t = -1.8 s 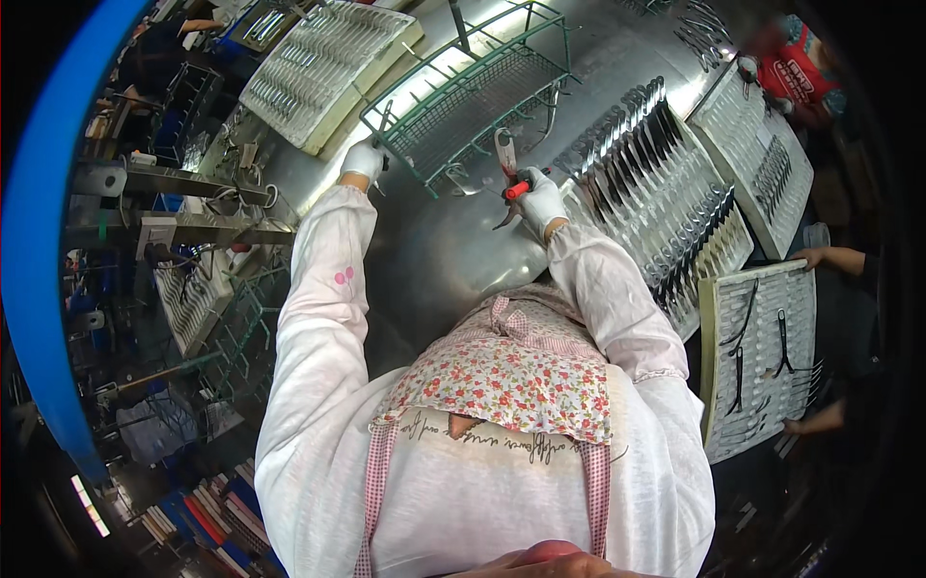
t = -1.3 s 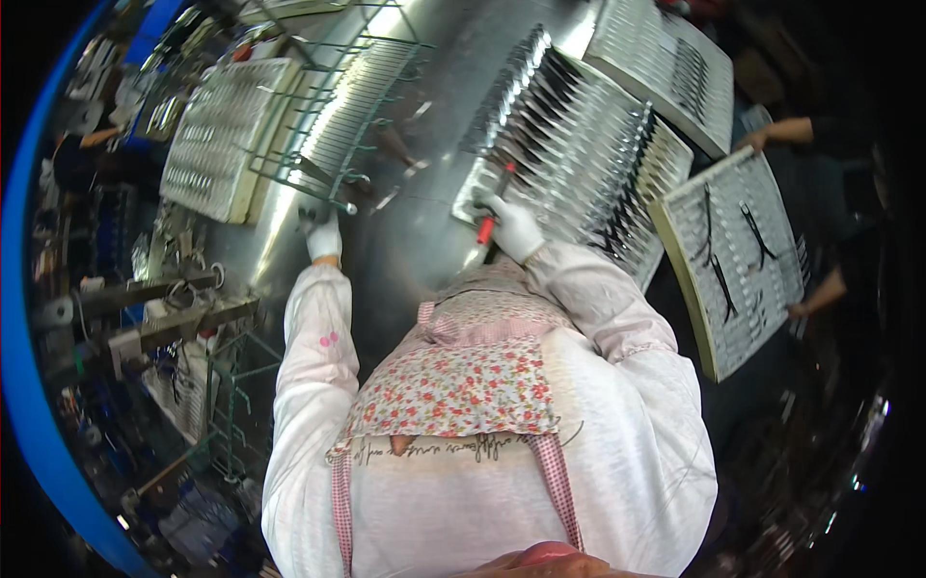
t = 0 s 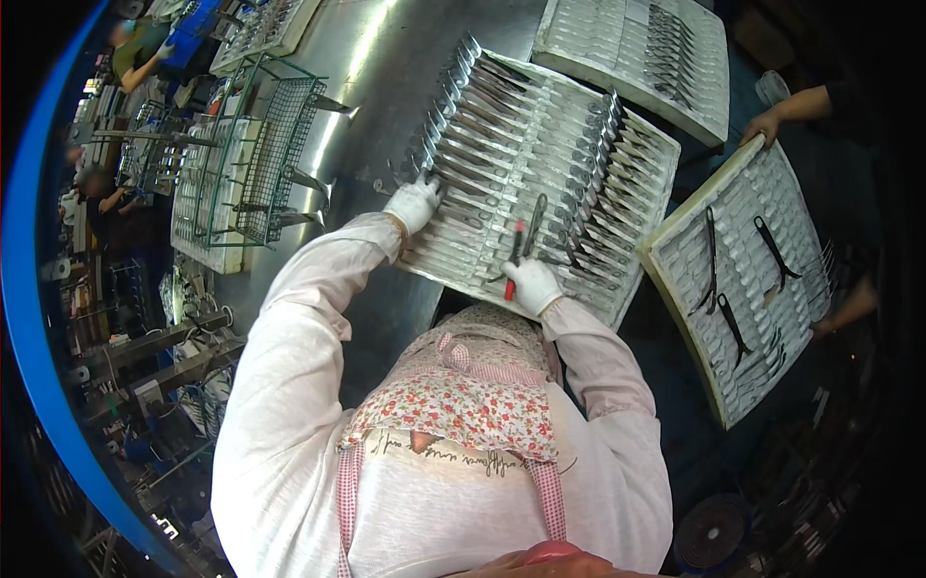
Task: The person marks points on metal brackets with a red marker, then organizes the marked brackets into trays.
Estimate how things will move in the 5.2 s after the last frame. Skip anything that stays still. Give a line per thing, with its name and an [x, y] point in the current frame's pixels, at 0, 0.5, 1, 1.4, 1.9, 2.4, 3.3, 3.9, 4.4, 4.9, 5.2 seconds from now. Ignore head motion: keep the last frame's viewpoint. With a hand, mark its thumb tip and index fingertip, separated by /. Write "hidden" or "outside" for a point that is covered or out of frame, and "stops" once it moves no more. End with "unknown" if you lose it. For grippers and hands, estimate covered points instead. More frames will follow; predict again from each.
red and black marker: [515, 260] [541, 244] [466, 238] [415, 224] [384, 243] [409, 279] [546, 231] [561, 188] [573, 197] [580, 212] [580, 226]
pair of Y-shaped metal brackets: [446, 199] [444, 211] [368, 273] [322, 304] [293, 282] [311, 337] [392, 318] [260, 249] [248, 115] [294, 81] [304, 50]
Y-shaped metal bracket: [530, 238] [527, 245] [443, 233] [392, 253] [375, 251] [371, 306] [504, 274] [512, 209] [533, 197] [537, 209] [541, 222]
left hand: [432, 199]/[433, 185] [436, 220]/[426, 217] [372, 286]/[396, 268] [278, 301]/[343, 279] [307, 293]/[322, 277] [332, 345]/[327, 338] [401, 322]/[423, 304] [260, 229]/[268, 226] [252, 110]/[256, 128] [297, 86]/[301, 84] [305, 52]/[310, 36]
right hand: [514, 277]/[506, 272] [514, 246]/[532, 234] [447, 251]/[444, 220] [395, 241]/[389, 231] [372, 266]/[362, 250] [405, 332]/[378, 328] [517, 285]/[520, 282] [524, 236]/[535, 218] [545, 215]/[546, 204] [548, 231]/[554, 220] [554, 241]/[556, 232]

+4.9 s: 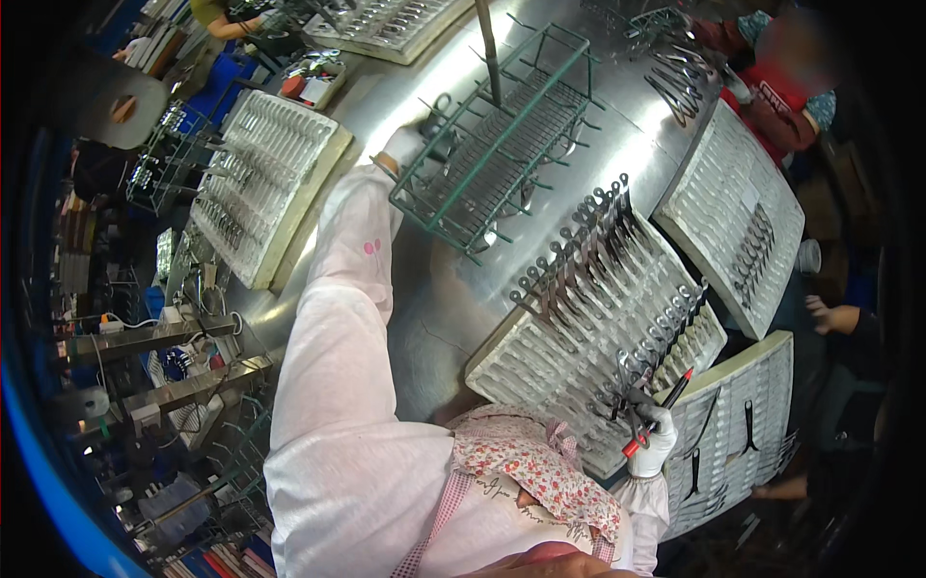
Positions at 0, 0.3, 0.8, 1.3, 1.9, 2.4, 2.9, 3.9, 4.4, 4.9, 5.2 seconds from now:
red and black marker: [658, 413] [652, 418] [646, 414] [623, 409] [633, 451] [640, 443] [647, 433] [594, 407] [565, 492] [528, 524] [503, 517]
pair of Y-shaped metal brackets: [437, 127] [465, 102] [461, 123] hidden hidden hidden hidden hidden hidden hidden hidden
Y-shaped metal bracket: [631, 397] [627, 403] [621, 401] [616, 408] [630, 439] [634, 431] [638, 422] [571, 413] [510, 489] [467, 512] [449, 509]
bunch of Y-shaped metal brackets: hidden hidden hidden hidden [554, 310] [547, 281] [547, 280] [483, 469] [416, 490] [403, 511] [396, 520]
left hand: [440, 138]/[440, 133] [467, 106]/[477, 88] [458, 122]/[456, 114] [520, 352]/[530, 341] [548, 315]/[547, 303] [554, 283]/[554, 277] [555, 301]/[548, 298] [427, 477]/[491, 435] [436, 500]/[428, 483] [403, 506]/[399, 515] [397, 517]/[388, 522]
right hand: [631, 414]/[641, 414] [629, 419]/[636, 417] [618, 417]/[631, 412] [603, 412]/[611, 403] [629, 442]/[632, 434] [630, 434]/[642, 423] [633, 425]/[641, 415] [567, 421]/[577, 403] [524, 501]/[515, 498] [492, 531]/[473, 523] [474, 523]/[455, 517]

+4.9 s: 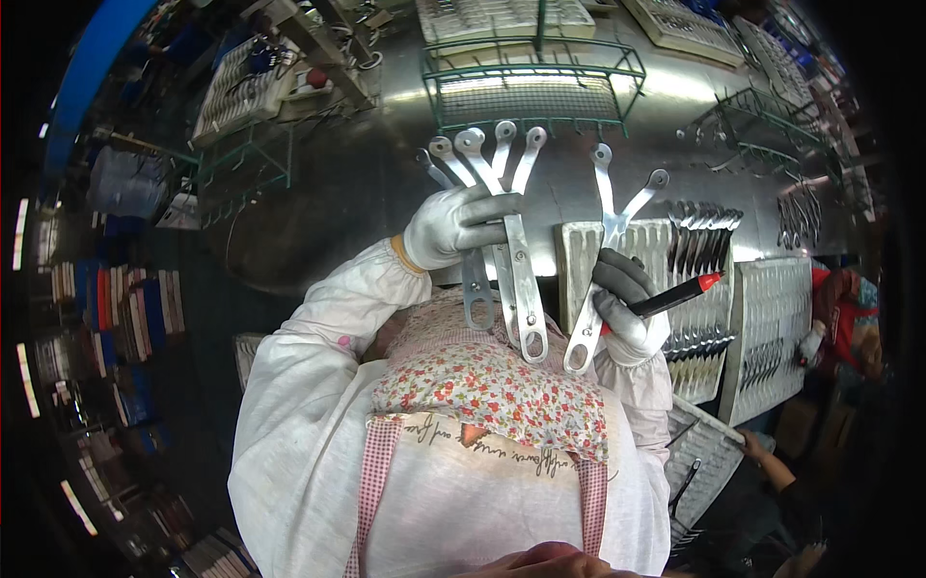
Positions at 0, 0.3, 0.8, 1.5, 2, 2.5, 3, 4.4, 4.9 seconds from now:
red and black marker: [666, 299] [648, 277] [606, 255] [523, 229] [379, 227] [341, 196] [392, 196] [396, 226] [406, 214]
Y-shaped metal bracket: [605, 260] [576, 250] [545, 241] [478, 234] [359, 234] [329, 203] [369, 203] [357, 213] [360, 202]
bunch of Y-shaped metal brackets: [499, 238] [478, 244] [455, 249] [402, 249] [292, 258] [270, 239] [255, 181] [344, 131] hidden
left hand: [490, 241]/[505, 232] [469, 250]/[482, 231] [443, 251]/[457, 239] [396, 267]/[407, 241] [307, 267]/[304, 260] [280, 245]/[285, 243] [257, 176]/[264, 186] [341, 140]/[354, 133] [291, 135]/[296, 133]
right hand: [599, 308]/[597, 280] [583, 290]/[575, 267] [578, 264]/[560, 239] [498, 244]/[495, 235] [372, 234]/[366, 227] [334, 207]/[331, 200] [373, 199]/[376, 198] [378, 231]/[380, 227] [389, 217]/[398, 208]

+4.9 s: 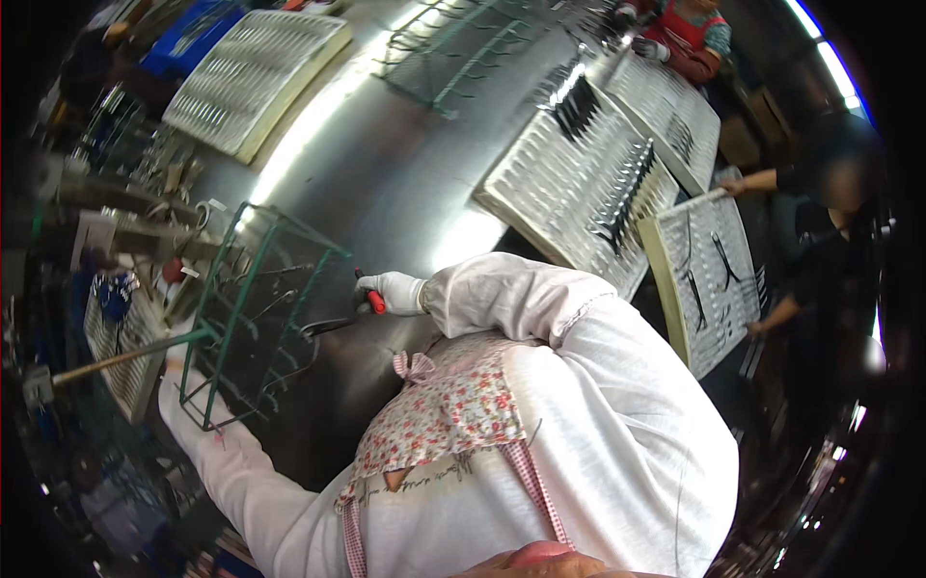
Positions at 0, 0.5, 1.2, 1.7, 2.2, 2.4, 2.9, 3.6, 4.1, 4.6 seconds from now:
red and black marker: [372, 296] [607, 263] [643, 296] [614, 288] [627, 277] [637, 285] [641, 298] [637, 306] stops
Y-shaped metal bracket: [330, 324] [311, 270] [311, 270] [311, 270] [311, 270] [311, 270] hidden hidden hidden hidden
Y-shaped metal bracket: hidden hidden [606, 250] [603, 238] [621, 259] [629, 266] [633, 278] [626, 288] [636, 290] [635, 289]
bunch of Y-shaped metal brackets: hidden hidden hidden hidden hidden hidden [618, 231] [609, 182] [605, 234] [604, 205]
left hand: [203, 335]/[203, 329] [355, 399]/[345, 407] [600, 242]/[593, 235] [590, 241]/[584, 235] [602, 240]/[602, 233] [591, 247]/[591, 242] [612, 239]/[610, 235] [625, 188]/[619, 194] [614, 231]/[607, 225] [613, 215]/[609, 211]
right hand: [363, 312]/[360, 299] [599, 267]/[598, 258] [635, 290]/[635, 282] [606, 281]/[602, 279] [618, 277]/[619, 273] [626, 286]/[628, 283] [631, 297]/[634, 295] [628, 304]/[630, 300] [635, 303]/[639, 300] [635, 304]/[638, 301]

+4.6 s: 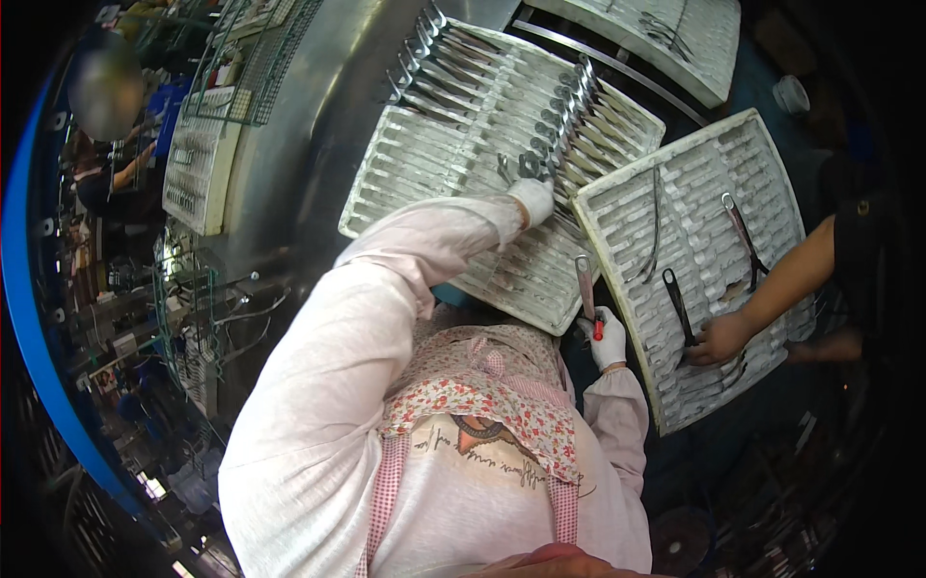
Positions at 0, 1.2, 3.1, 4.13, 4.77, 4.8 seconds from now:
red and black marker: [598, 328] [484, 256] [319, 279] [290, 296] [242, 337] [234, 340]
Y-shaped metal bracket: [587, 298] [459, 249] [327, 313] [308, 326] [252, 349] [228, 335]
bunch of Y-shaped metal brackets: [532, 185] [374, 260] [277, 372] [285, 379] [271, 407] [269, 408]
left hand: [546, 198]/[546, 190] [388, 284]/[412, 275] [274, 363]/[264, 354] [293, 382]/[276, 376] [278, 399]/[265, 401] [276, 400]/[264, 401]
right hand: [583, 321]/[591, 314] [463, 284]/[470, 261] [334, 308]/[316, 309] [316, 319]/[299, 327] [254, 355]/[248, 338] [240, 355]/[240, 337]

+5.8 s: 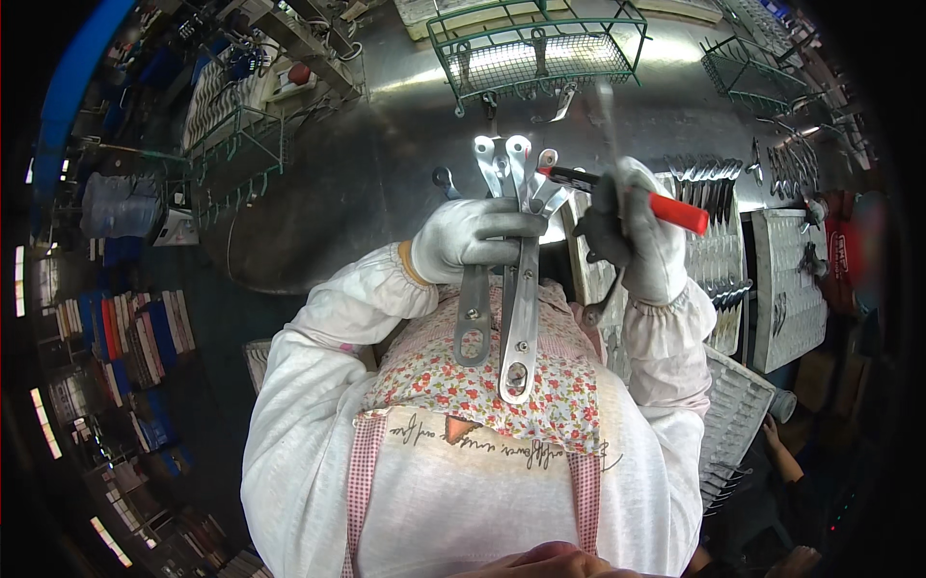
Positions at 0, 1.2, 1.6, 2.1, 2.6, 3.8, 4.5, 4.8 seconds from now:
red and black marker: [622, 198] [716, 398] [670, 259] [401, 192] [384, 159] [621, 251] [680, 312] [679, 314]
Y-shaped metal bracket: [611, 202] [713, 390] [659, 244] [406, 194] [403, 152] [347, 147] hidden hidden
bunch of Y-shaped metal brackets: [496, 260] [599, 279] [536, 239] [300, 250] [297, 210] [294, 182] hidden hidden
left hand: [504, 268]/[518, 251] [598, 288]/[631, 293] [540, 250]/[564, 243] [312, 244]/[317, 244] [305, 204]/[310, 205] [373, 236]/[349, 245] [667, 201]/[676, 196] [666, 195]/[664, 193]
right hand: [632, 187]/[612, 190] [708, 389]/[709, 388] [651, 262]/[656, 256] [397, 201]/[390, 194] [376, 163]/[372, 157] [610, 248]/[619, 241] [671, 305]/[675, 305] [673, 307]/[676, 306]

